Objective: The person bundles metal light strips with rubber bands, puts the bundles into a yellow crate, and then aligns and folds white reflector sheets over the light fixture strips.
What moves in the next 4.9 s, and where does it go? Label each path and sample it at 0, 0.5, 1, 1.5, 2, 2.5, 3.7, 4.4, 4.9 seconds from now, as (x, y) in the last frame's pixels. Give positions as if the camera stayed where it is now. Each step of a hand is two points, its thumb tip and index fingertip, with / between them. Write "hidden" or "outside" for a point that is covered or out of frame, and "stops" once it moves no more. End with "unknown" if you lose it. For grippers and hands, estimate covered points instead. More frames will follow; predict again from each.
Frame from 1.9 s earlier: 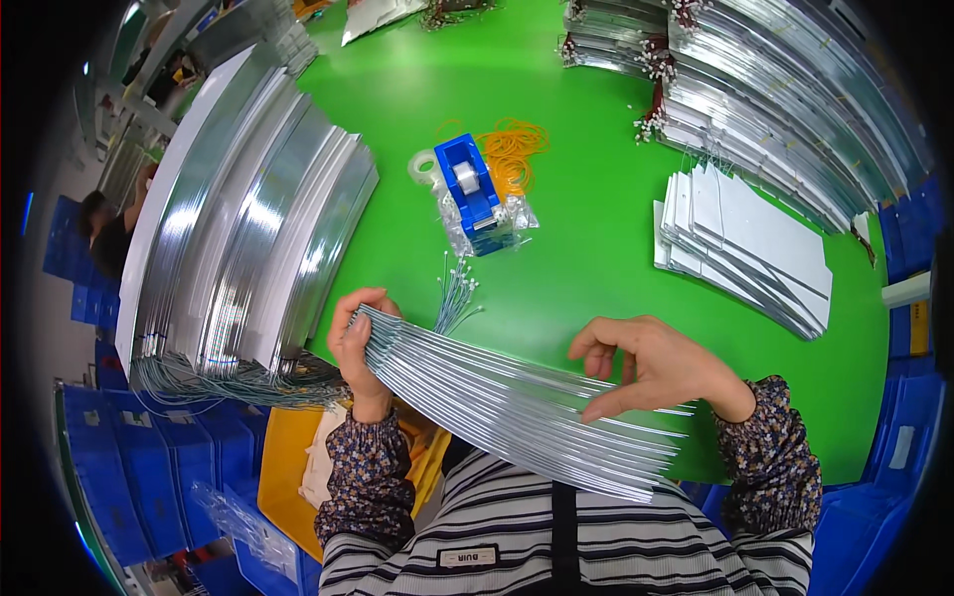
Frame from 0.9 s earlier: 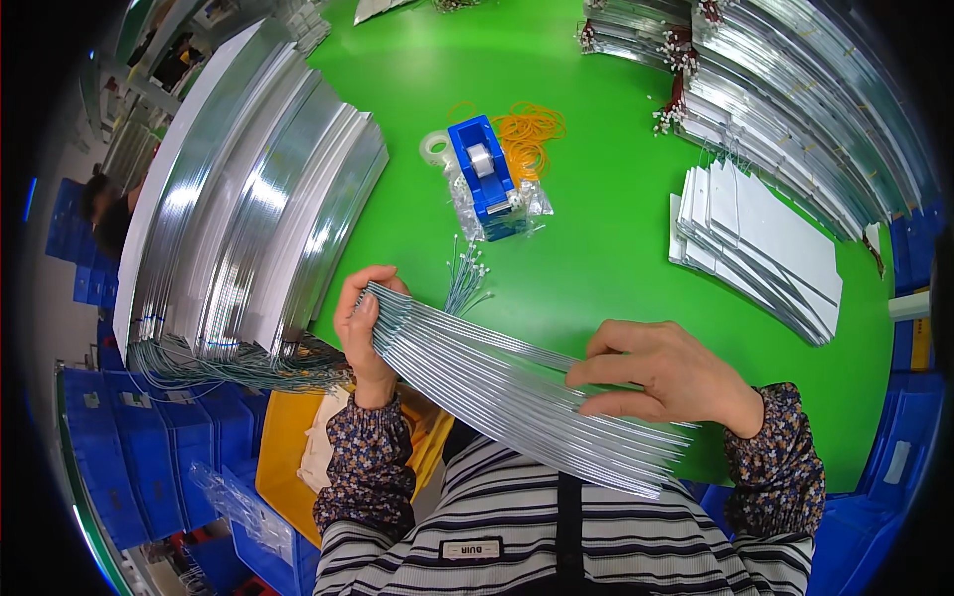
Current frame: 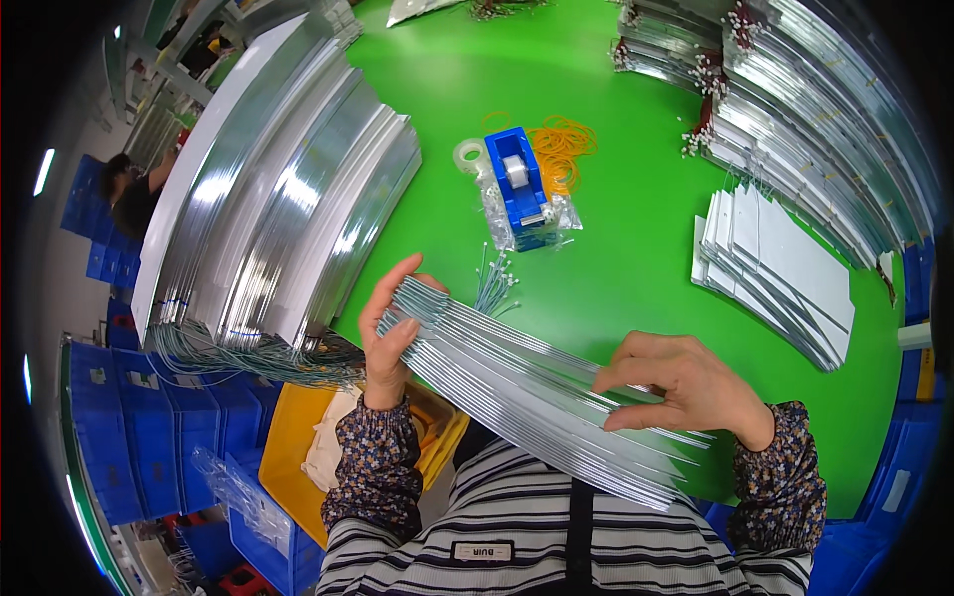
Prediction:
bundle of white silver-edged light panels: (529, 399) (521, 375) (543, 391) (485, 465) (537, 390) (531, 378) (524, 377) (521, 372) (516, 360)
left hand: (411, 322)/(417, 256) (403, 318)/(388, 260) (392, 320)/(412, 330) (286, 336)/(308, 349) (372, 302)/(393, 315) (374, 297)/(393, 311) (380, 295)/(398, 307) (377, 295)/(401, 303) (383, 303)/(390, 279)
right hand: (609, 429)/(605, 391) (632, 384)/(596, 375) (575, 361)/(545, 366) (612, 237)/(664, 218) (563, 373)/(555, 349) (568, 413)/(553, 355) (575, 440)/(571, 392) stops

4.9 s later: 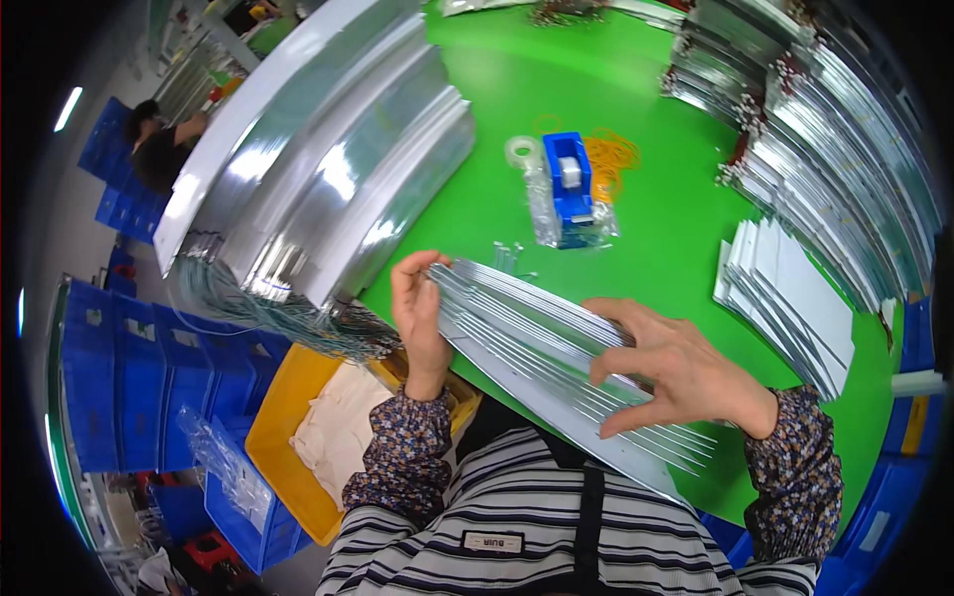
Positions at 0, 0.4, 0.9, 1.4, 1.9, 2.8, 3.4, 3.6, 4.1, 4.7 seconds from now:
bundle of white silver-edged light panels: (555, 350) (543, 338) (693, 337) (753, 399) (598, 329) (571, 314) (540, 311) (541, 309) (536, 312) (539, 316)
single white light panel: (544, 410) (550, 410) (494, 344) (781, 273) (807, 277) stops
yellow rubber band: hidden hidden hidden hidden hidden hidden hidden (610, 180) (626, 211) (741, 274)
left hand: (425, 280)/(433, 258) (477, 399)/(437, 350) (357, 335)/(355, 321) (734, 245)/(765, 203) (467, 335)/(457, 283) (370, 282)/(397, 245) (580, 347)/(596, 280) (587, 348)/(598, 295) (589, 349)/(601, 290) (589, 348)/(604, 285)
right hand: (607, 434)/(608, 384) (601, 424)/(593, 380) (720, 376)/(726, 307) (766, 451)/(790, 390) (633, 381)/(627, 300) (636, 354)/(680, 300) (646, 310)/(650, 255) (608, 198)/(609, 190) (638, 207)/(639, 201) (763, 252)/(740, 228)

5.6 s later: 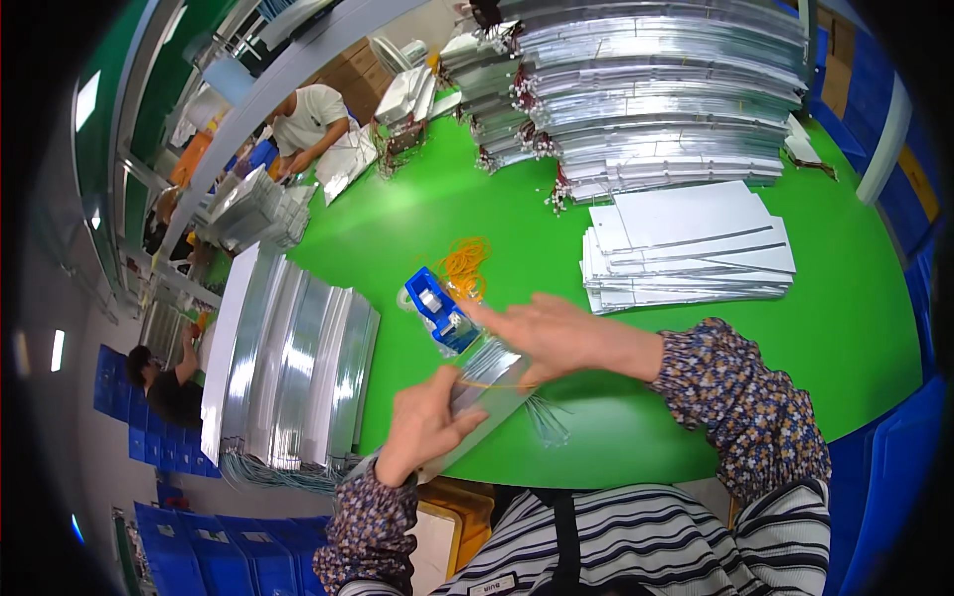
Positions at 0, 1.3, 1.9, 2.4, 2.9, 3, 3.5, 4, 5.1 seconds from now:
bundle of white silver-edged light panels: (474, 395) (480, 440) (462, 425) (463, 427) (459, 425) (456, 427) (460, 436) (445, 460) (421, 522)
yellow rubber band: (489, 384) (397, 399) (374, 453) (378, 459) (373, 454) (372, 458) (374, 470) (448, 537) hidden
yellow rubber band: hidden hidden (483, 288) (481, 285) (561, 314) (527, 346) (493, 410) (427, 451) hidden
left hand: (479, 419)/(460, 380) (468, 466)/(473, 442) (475, 441)/(465, 400) (479, 445)/(466, 404) (475, 442)/(466, 399) (473, 444)/(465, 402) (486, 445)/(480, 392) (414, 481)/(394, 444) (400, 519)/(400, 526)
right hand: (528, 393)/(467, 307) (500, 407)/(486, 408) (487, 295)/(488, 289) (483, 283)/(486, 283) (558, 298)/(537, 279) (546, 355)/(508, 299) (518, 434)/(439, 362) (480, 455)/(445, 391) (475, 449)/(449, 426)

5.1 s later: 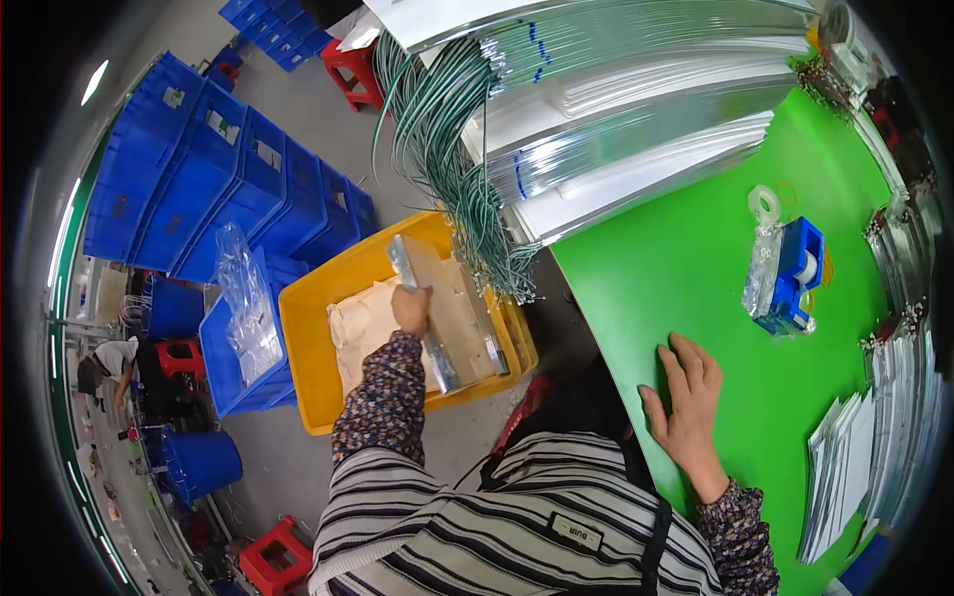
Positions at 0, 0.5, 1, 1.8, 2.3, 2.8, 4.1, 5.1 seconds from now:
bundle of white silver-edged light panels: (444, 310) (486, 342) hidden hidden hidden hidden hidden hidden
bundle of white silver-edged light panels: hidden hidden hidden hidden (804, 458) (839, 453) (737, 450) (742, 460)
pile of white light panels: (835, 474) (835, 474) (838, 469) (778, 488) (805, 489) (838, 483) stops
single white light panel: (853, 469) (853, 469) (859, 469) (792, 477) (813, 466) (848, 462) hidden hidden
left hand: (430, 288)/(419, 291) (457, 310)/(450, 298) (572, 322)/(563, 286) (702, 529)/(763, 502) (765, 489)/(807, 472) (832, 474)/(845, 469) (712, 441)/(736, 300) (718, 288)/(726, 272)
right hand: (648, 392)/(666, 352) (644, 395)/(664, 354) (878, 424)/(879, 428) (797, 433)/(800, 436) (825, 428)/(822, 431) (860, 424)/(853, 428) (740, 497)/(773, 483) (746, 543)/(775, 523)

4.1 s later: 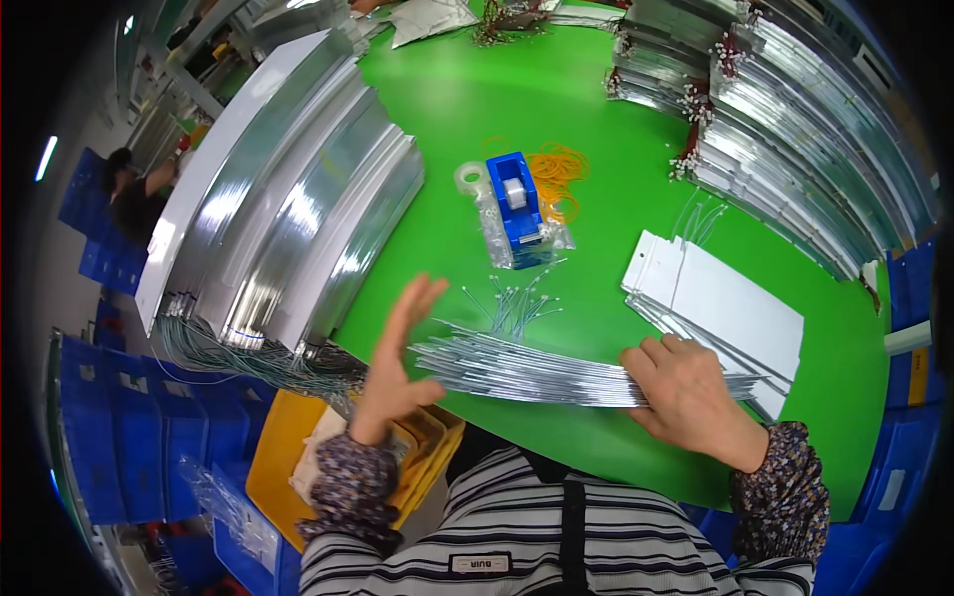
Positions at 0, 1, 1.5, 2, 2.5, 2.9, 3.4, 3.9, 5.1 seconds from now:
bundle of white silver-edged light panels: (574, 375) (559, 385) (555, 412) (551, 412) (552, 408) (554, 409) (541, 406) (542, 404) (545, 400)
left hand: (465, 396)/(432, 283) (417, 286)/(432, 266) (423, 298)/(441, 283) unknown
right hand: (630, 405)/(642, 372) (673, 439)/(689, 399) (631, 449)/(626, 383) (629, 441)/(626, 386) (634, 408)/(618, 399) (622, 449)/(617, 401) (622, 457)/(618, 402) (627, 451)/(621, 396) (634, 433)/(621, 386)

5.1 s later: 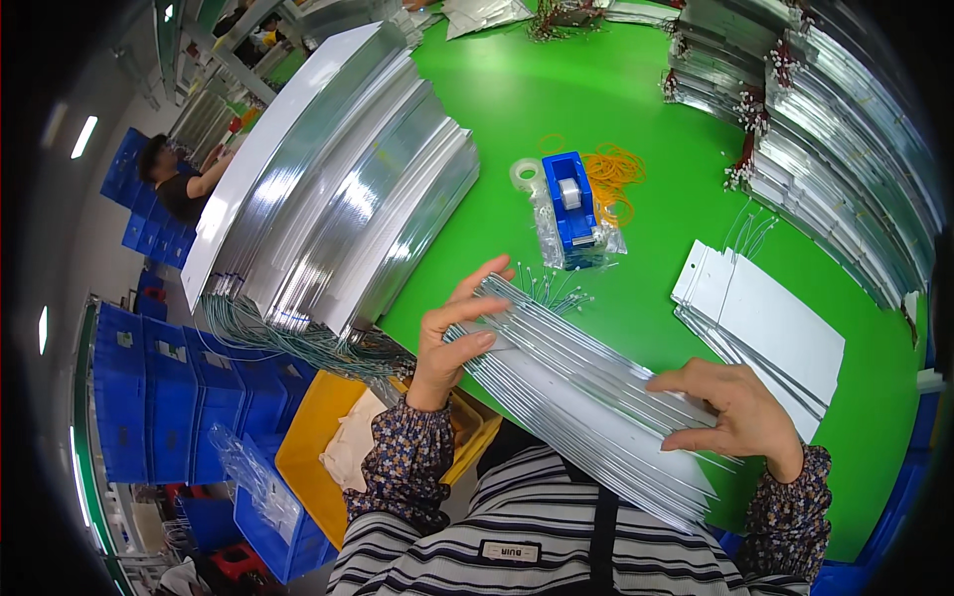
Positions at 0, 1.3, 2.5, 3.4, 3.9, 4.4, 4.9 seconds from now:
bundle of white silver-edged light panels: (581, 405) (533, 465) (570, 394) (563, 391) (567, 387) (572, 376) (597, 372)
left hand: (491, 343)/(504, 298) (362, 302)/(364, 270) (440, 296)/(438, 264) (444, 289)/(443, 260) (450, 288)/(451, 263) (461, 315)/(477, 315) (417, 334)/(431, 304)
right hand: (664, 448)/(657, 399) (706, 247)/(751, 237) (597, 452)/(569, 342) (604, 442)/(604, 427) (600, 454)/(594, 418) (641, 423)/(603, 354) (668, 425)/(731, 321)

